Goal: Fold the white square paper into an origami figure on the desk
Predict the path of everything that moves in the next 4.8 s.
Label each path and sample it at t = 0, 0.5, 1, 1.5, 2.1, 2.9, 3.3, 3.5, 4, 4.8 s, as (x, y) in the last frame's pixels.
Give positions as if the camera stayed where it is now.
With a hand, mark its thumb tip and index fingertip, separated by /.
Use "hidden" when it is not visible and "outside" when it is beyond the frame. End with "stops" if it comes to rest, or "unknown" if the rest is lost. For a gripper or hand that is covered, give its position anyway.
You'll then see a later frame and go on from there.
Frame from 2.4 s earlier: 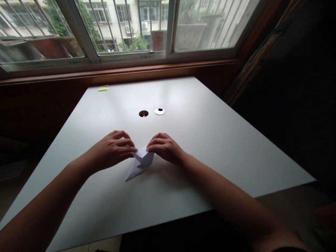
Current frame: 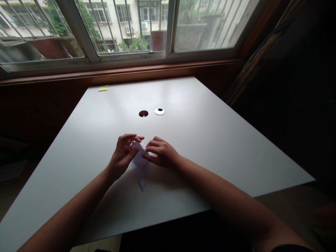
left hand: (138, 150)/(135, 136) (140, 153)/(138, 146) (142, 149)/(141, 149) (144, 150)/(147, 145) (144, 150)/(145, 148) (139, 147)/(141, 146) (138, 144)/(136, 141) (139, 150)/(141, 142) (141, 160)/(144, 153) (137, 157)/(139, 154)
right hand: (144, 158)/(146, 155) (146, 157)/(147, 156) (144, 156)/(147, 154) (145, 156)/(148, 156) (145, 157)/(147, 157) (145, 162)/(139, 149) (148, 154)/(141, 151) (150, 151)/(142, 148) (150, 152)/(143, 147) (148, 154)/(150, 154)

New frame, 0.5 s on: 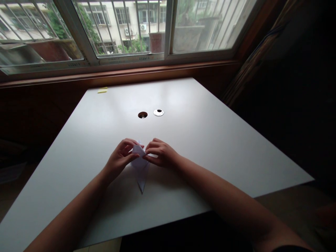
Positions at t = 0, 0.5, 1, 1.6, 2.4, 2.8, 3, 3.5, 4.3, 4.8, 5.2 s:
left hand: (138, 155)/(137, 148) (141, 151)/(140, 151) (142, 152)/(145, 147) (143, 152)/(144, 150) (138, 149)/(139, 148) (137, 145)/(135, 143) (138, 152)/(139, 144) (140, 162)/(143, 154) (136, 159)/(137, 156) (133, 159)/(135, 157) (131, 155)/(133, 153)
right hand: (145, 159)/(146, 158) (143, 158)/(146, 155) (144, 158)/(146, 158) (144, 158)/(145, 158) (144, 164)/(138, 151) (147, 156)/(140, 152) (149, 153)/(141, 150) (149, 153)/(141, 148) (147, 156)/(149, 155) (147, 156)/(149, 156) (147, 152)/(149, 153)

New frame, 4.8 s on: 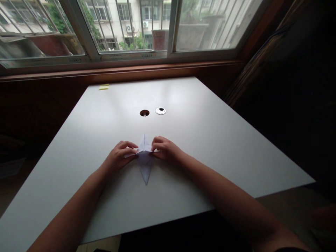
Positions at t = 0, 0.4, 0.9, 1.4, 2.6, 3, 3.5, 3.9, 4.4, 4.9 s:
white folded origami paper: (145, 158) (144, 154) (145, 153) (145, 154) (143, 157) (143, 157) (146, 154) (146, 148) (146, 153) (146, 156)
left hand: (137, 156)/(139, 154) (135, 153)/(137, 151) (135, 152)/(136, 150) (135, 154)/(139, 153) (135, 156)/(141, 152) (137, 155)/(142, 148) (147, 170)/(153, 153) (146, 158)/(150, 146) (145, 161)/(144, 141) (142, 164)/(139, 141)
right hand: (151, 154)/(153, 154) (151, 150)/(153, 151) (152, 146)/(152, 145) (154, 149)/(152, 151) (152, 156)/(150, 155) (150, 152)/(150, 154) (157, 141)/(154, 141) (151, 152)/(153, 146) (153, 156)/(151, 149) (152, 155)/(150, 148)

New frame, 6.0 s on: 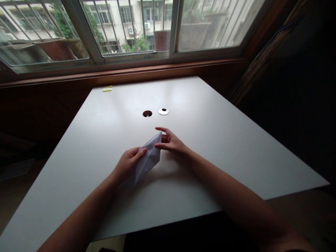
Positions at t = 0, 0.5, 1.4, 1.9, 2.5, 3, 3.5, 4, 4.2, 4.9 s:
white folded origami paper: (149, 156) (153, 156) (148, 156) (145, 154) (149, 151) (149, 147) (149, 148) (151, 148) stops
left hand: (146, 151)/(148, 155) (147, 149)/(147, 156) (145, 147)/(145, 147) (139, 143)/(140, 145) (138, 142)/(138, 141) (140, 144)/(139, 143) (144, 153)/(150, 148) (144, 156)/(149, 153) (144, 156)/(151, 152) (148, 160)/(152, 148)
right hand: (156, 147)/(155, 130) (155, 143)/(157, 146) (150, 155)/(155, 154) (149, 153)/(148, 146) (155, 146)/(150, 142) (153, 148)/(150, 138) (152, 152)/(148, 140) (157, 146)/(153, 136) (158, 145)/(153, 136) (158, 145)/(153, 143)

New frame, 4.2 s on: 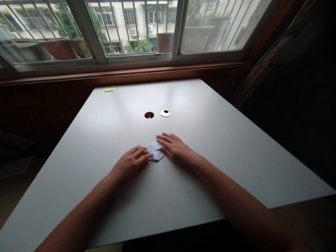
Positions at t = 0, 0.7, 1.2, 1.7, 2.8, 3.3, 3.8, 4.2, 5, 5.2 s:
white folded origami paper: (155, 152) (155, 150) (152, 150) (150, 151) (150, 150) (149, 151) (148, 151) (146, 152) (143, 152) (143, 151)
left hand: (146, 161)/(154, 156) (150, 165)/(155, 152) (152, 172)/(153, 151) (144, 161)/(149, 152) (146, 157)/(149, 155) (144, 156)/(147, 154) (134, 154)/(139, 151) (136, 154)/(138, 143) (142, 157)/(148, 152) (142, 156)/(148, 152)
right hand: (161, 149)/(155, 140) (161, 149)/(156, 147) (158, 159)/(153, 156) (159, 159)/(155, 159) (154, 155)/(151, 154) (154, 155)/(152, 155) (159, 153)/(156, 152) (160, 153)/(155, 150) (156, 160)/(152, 153) (154, 161)/(150, 158)

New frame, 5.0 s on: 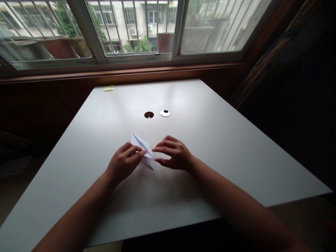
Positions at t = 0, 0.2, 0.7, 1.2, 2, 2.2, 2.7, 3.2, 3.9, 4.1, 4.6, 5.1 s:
white folded origami paper: (143, 151) (143, 151) (147, 151) (150, 152) (150, 155) (150, 155) (148, 153) (148, 151) (149, 150) (148, 152) (150, 151) (155, 152)
left hand: (142, 156)/(148, 152) (142, 156)/(148, 152) (141, 156)/(145, 144) (142, 158)/(146, 147) (145, 157)/(150, 151) (145, 157)/(150, 151) (142, 157)/(148, 153) (139, 155)/(143, 150) (142, 156)/(144, 154) (146, 162)/(146, 157) (146, 164)/(152, 156) (149, 164)/(158, 158)
right hand: (156, 160)/(152, 152) (153, 161)/(150, 157) (161, 152)/(157, 151) (164, 146)/(161, 144) (154, 154)/(151, 152) (153, 154)/(150, 152) (155, 154)/(151, 153) (164, 150)/(160, 149) (159, 153)/(151, 145) (158, 161)/(152, 154) (162, 151)/(158, 150) (160, 145)/(163, 143)

